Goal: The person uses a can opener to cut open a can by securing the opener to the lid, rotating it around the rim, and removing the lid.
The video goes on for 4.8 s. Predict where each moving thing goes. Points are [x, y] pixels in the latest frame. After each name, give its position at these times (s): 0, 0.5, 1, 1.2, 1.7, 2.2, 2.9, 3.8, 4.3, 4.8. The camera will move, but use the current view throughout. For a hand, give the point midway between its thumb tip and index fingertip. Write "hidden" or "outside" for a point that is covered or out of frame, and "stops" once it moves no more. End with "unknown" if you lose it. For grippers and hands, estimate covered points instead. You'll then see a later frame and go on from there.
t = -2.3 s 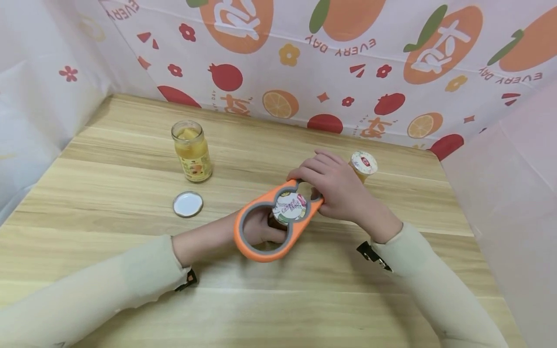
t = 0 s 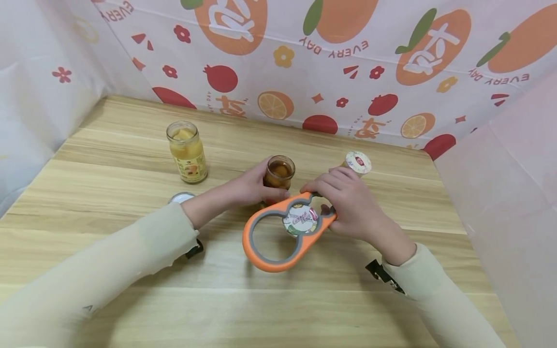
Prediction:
dark fruit jar with pink label: [278, 180] [279, 172] [281, 163] stops
left hand: [274, 180] [275, 171] [275, 159] [276, 157] [272, 154] [256, 170] [277, 213] [285, 207] [280, 204] [279, 204]
right hand: [301, 198] [300, 199] [301, 199] [302, 199] [301, 199] [301, 198] [299, 198] [293, 199] [287, 204] [285, 206]

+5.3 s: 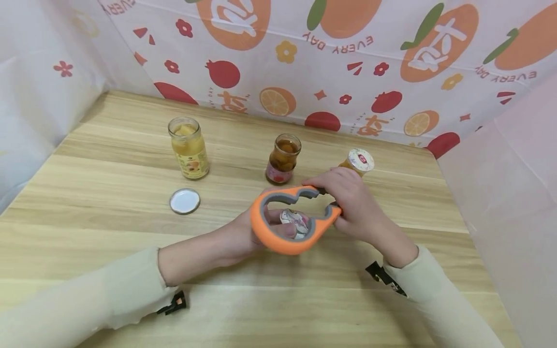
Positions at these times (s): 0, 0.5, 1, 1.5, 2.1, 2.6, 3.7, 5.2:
orange and gray jar opener: [298, 216] [304, 215] [309, 215] [309, 217] [308, 218] [303, 222] [318, 220] [349, 210]
white lid with purple lettering: [295, 224] [285, 218] [284, 210] [283, 211] [280, 208] [279, 210] hidden hidden
left hand: [282, 213] [272, 211] [274, 211] [278, 214] [273, 211] [270, 211] [305, 201] [346, 167]
right hand: [296, 193] [307, 191] [315, 191] [315, 193] [312, 195] [307, 199] [318, 197] [357, 189]

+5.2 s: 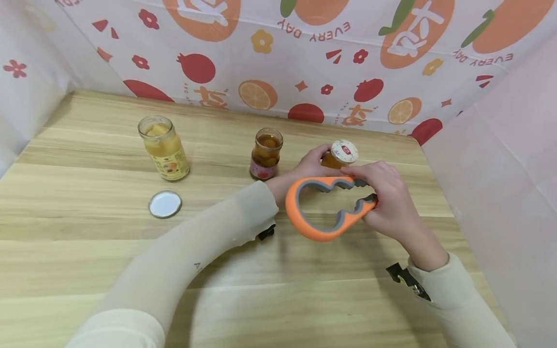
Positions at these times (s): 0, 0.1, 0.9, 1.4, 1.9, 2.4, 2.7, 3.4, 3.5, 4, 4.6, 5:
orange and gray jar opener: [333, 204] [334, 204] [336, 201] [334, 200] [329, 207] [323, 210] [318, 213] [314, 213] [314, 214] [316, 217] [319, 220] [320, 222]
small jar of orange fruit: [336, 162] [337, 163] [328, 185] [326, 198] [319, 210] [314, 216] [312, 217] [310, 218] [309, 218] [310, 220] [313, 223] [313, 224]
white lid with red logo: [344, 151] [345, 151] [339, 168] [339, 186] [332, 201] [326, 209] stops
left hand: [330, 160] [330, 161] [327, 182] [324, 197] [319, 212] [309, 217] [310, 216] [320, 214] [319, 214] [314, 216] [315, 218] [319, 225]
right hand: [340, 183] [341, 183] [345, 182] [342, 182] [333, 188] [328, 190] [326, 191] [324, 198] [325, 197] [324, 191] [321, 185] [316, 180]

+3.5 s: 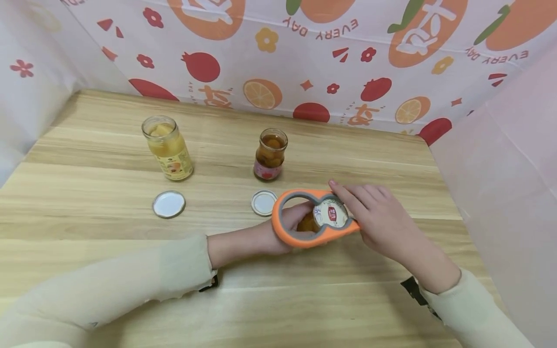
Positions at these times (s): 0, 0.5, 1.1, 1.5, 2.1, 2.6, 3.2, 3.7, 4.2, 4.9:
orange and gray jar opener: [319, 217] [321, 220] [323, 223] [325, 225] [331, 223] [342, 227] [358, 228] stops
small jar of orange fruit: [314, 221] [315, 223] [318, 227] [318, 228] [323, 226] [327, 222] [328, 205] [333, 193] [337, 186] [340, 178]
white lid with red logo: [331, 214] [331, 214] [331, 213] [331, 213] [336, 211] [349, 216] [365, 219] stops
left hand: [324, 217] [319, 219] [320, 221] [323, 228] [319, 225] [317, 225] [320, 210] [325, 192] [329, 186] [333, 178]
right hand: [330, 200] [329, 194] [326, 188] [321, 182] [326, 181] [336, 189] [357, 198] [357, 201] stops

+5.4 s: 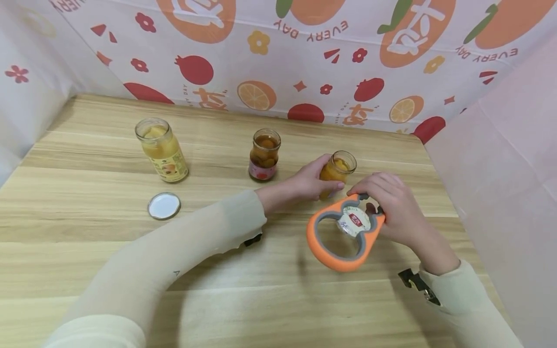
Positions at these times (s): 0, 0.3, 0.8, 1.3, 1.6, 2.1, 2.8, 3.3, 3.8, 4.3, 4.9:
orange and gray jar opener: [347, 229] [348, 230] [345, 231] [342, 231] [341, 229] [342, 227] [340, 221] [342, 222] [347, 218] [366, 197] [389, 175]
small jar of orange fruit: [336, 173] [337, 169] [339, 164] [340, 159] stops
white lid with red logo: [354, 221] [354, 222] [351, 222] [348, 222] [346, 220] [348, 218] [346, 212] [348, 213] [330, 217] [339, 229] [340, 227]
left hand: [329, 172] [330, 169] [332, 161] [330, 156] [325, 154] [312, 170] [332, 205] [331, 203] [325, 221] [334, 233] [332, 234]
right hand: [346, 202] [345, 202] [342, 203] [340, 202] [338, 201] [343, 195] [336, 190] [333, 190] [350, 188] [365, 185] [378, 190]

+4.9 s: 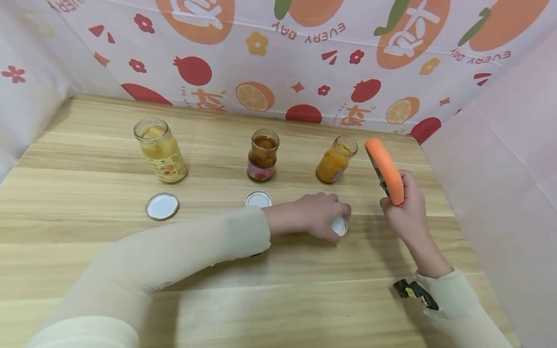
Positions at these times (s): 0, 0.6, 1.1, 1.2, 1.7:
orange and gray jar opener: [386, 175] [390, 175] [399, 175] [404, 174] hidden
left hand: [330, 233] [331, 230] [338, 241] [341, 246] unknown

